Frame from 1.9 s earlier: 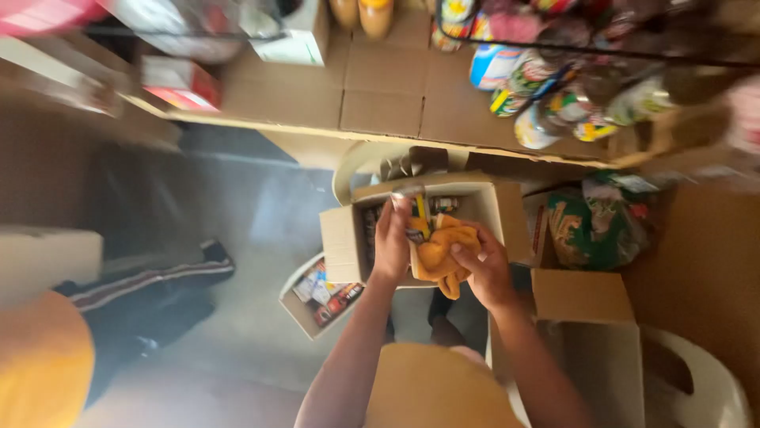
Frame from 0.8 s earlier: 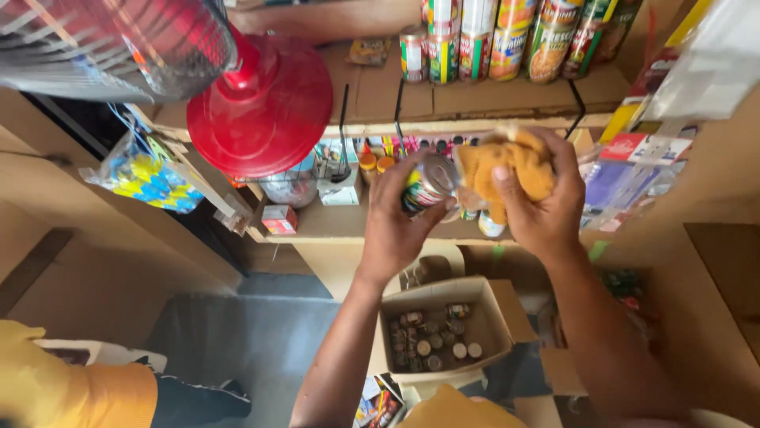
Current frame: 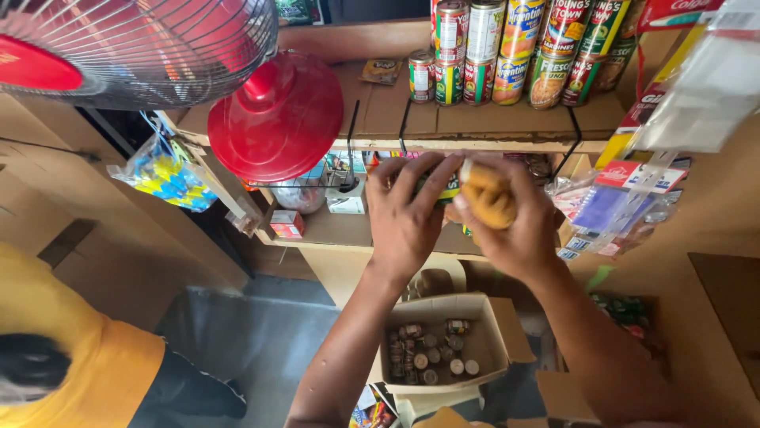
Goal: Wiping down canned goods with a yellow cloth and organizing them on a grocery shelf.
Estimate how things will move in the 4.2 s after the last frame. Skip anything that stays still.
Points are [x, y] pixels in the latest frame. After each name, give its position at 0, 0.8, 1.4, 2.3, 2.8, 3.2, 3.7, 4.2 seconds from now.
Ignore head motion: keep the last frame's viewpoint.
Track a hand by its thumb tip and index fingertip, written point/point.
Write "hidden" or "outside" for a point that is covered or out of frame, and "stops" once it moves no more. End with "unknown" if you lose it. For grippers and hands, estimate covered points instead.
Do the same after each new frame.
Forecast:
yellow cloth: [488, 196] [442, 200] [478, 196] [461, 152] [473, 157] [446, 178] [474, 124] [459, 160]
green sardine can: [451, 184] [415, 162] [443, 153] [439, 190] [412, 141] [418, 130] [428, 150] [410, 133]
left hand: [445, 195]/[455, 157] [386, 151]/[435, 148] [414, 154]/[434, 151] [460, 203]/[435, 148] [409, 121]/[414, 103] [388, 110]/[421, 98] [465, 172]/[426, 103] [425, 135]/[404, 98]
right hand: [456, 201]/[478, 158] [419, 220]/[455, 188] [458, 205]/[494, 168] [453, 160]/[462, 128] [477, 156]/[478, 127] [445, 176]/[459, 150] [469, 127]/[464, 94] [449, 168]/[452, 133]

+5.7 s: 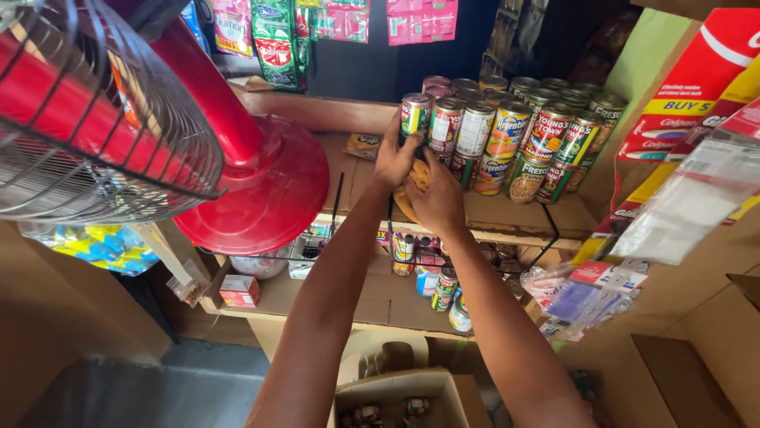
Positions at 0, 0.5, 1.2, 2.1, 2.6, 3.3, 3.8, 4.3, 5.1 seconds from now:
yellow cloth: [414, 184] [423, 180] [427, 181] [429, 183] [420, 331] outside outside outside outside
green sardine can: [414, 120] [415, 122] [416, 124] [434, 139] stops
left hand: [419, 133]/[405, 103] [422, 132]/[407, 114] [422, 134]/[402, 117] [411, 130]/[396, 112] [389, 295]/[394, 303] outside outside outside outside
right hand: [407, 179]/[428, 146] [412, 175]/[437, 154] [419, 169]/[454, 147] [423, 172]/[446, 160] unknown

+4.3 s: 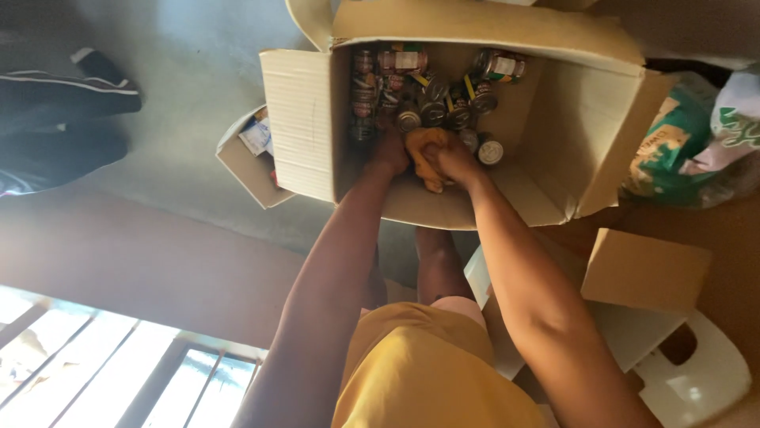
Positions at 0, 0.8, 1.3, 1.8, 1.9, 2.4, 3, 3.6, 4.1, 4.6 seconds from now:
yellow cloth: [426, 152] [448, 151] [718, 368] hidden hidden hidden hidden hidden hidden hidden
left hand: [403, 154]/[383, 110] [416, 161]/[390, 127] unknown
right hand: [425, 147]/[423, 139] [461, 143]/[453, 133] outside unknown

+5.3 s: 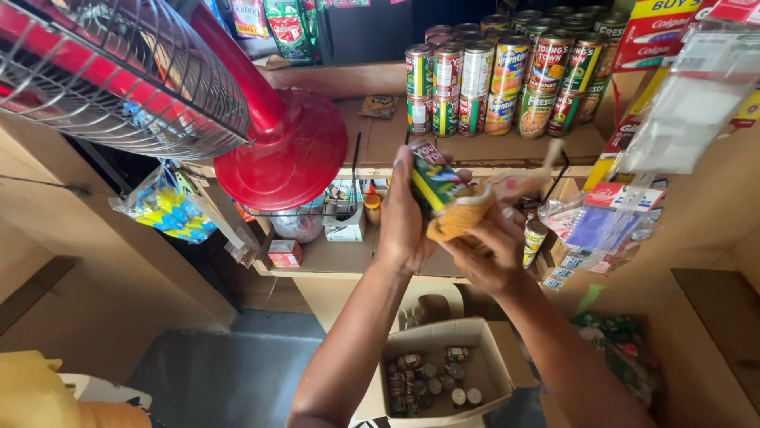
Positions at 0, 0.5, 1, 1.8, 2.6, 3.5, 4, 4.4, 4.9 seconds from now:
yellow cloth: [463, 215] [514, 159] [450, 171] [450, 179] [459, 214] [478, 205] [480, 163] [436, 203] [476, 169]
green sardine can: [435, 178] [419, 178] [438, 194] hidden [434, 173] [421, 173] [444, 181] [413, 161] [420, 186]
left hand: [399, 152]/[440, 150] [441, 186]/[409, 138] [452, 202]/[427, 160] [450, 195]/[430, 155] [390, 147]/[438, 142] [446, 175]/[432, 157] [464, 208]/[450, 150] [394, 157]/[430, 151] [442, 199]/[414, 151]
right hand: [444, 236]/[438, 231] [525, 155]/[540, 124] [447, 195]/[449, 158] [455, 204]/[459, 152] [442, 220]/[478, 178] [473, 205]/[474, 182] [466, 156]/[475, 147] [435, 219]/[445, 186] [466, 176]/[470, 155]

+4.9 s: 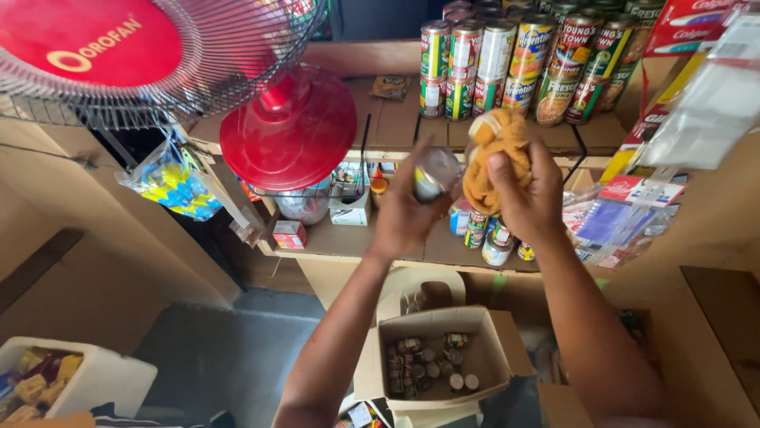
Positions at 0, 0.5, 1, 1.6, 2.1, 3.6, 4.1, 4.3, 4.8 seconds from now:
yellow cloth: [495, 160] [480, 145] [410, 123] hidden hidden [436, 390] [428, 411] [433, 403] [469, 302]
green sardine can: [435, 175] [424, 161] [388, 88] [379, 91] [383, 89] hidden hidden hidden hidden
green sardine can: hidden hidden hidden hidden hidden hidden hidden [410, 402] [417, 306]
left hand: [457, 190]/[431, 138] [453, 179]/[428, 135] [414, 96]/[379, 65] [397, 93]/[373, 79] [396, 107]/[379, 81] [414, 406]/[404, 391] [412, 396]/[407, 401] [415, 400]/[402, 403] [418, 328]/[414, 297]
right hand: [484, 167]/[490, 145] [466, 143]/[472, 122] [407, 109]/[410, 98] [397, 119]/[404, 111] [403, 120]/[405, 113] [441, 378]/[437, 376] [423, 408]/[430, 400] [431, 392]/[439, 388] [488, 299]/[478, 290]

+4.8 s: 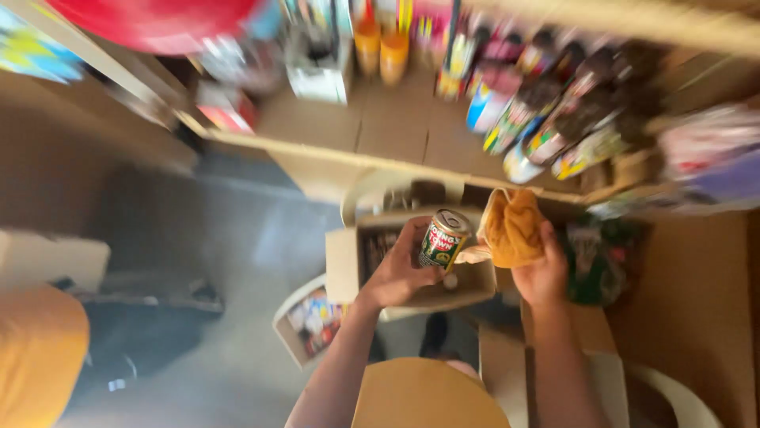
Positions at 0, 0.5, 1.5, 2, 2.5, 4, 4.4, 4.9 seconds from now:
green sardine can: [443, 240] [744, 233] hidden hidden hidden hidden outside hidden
left hand: [443, 276]/[437, 223] outside unknown

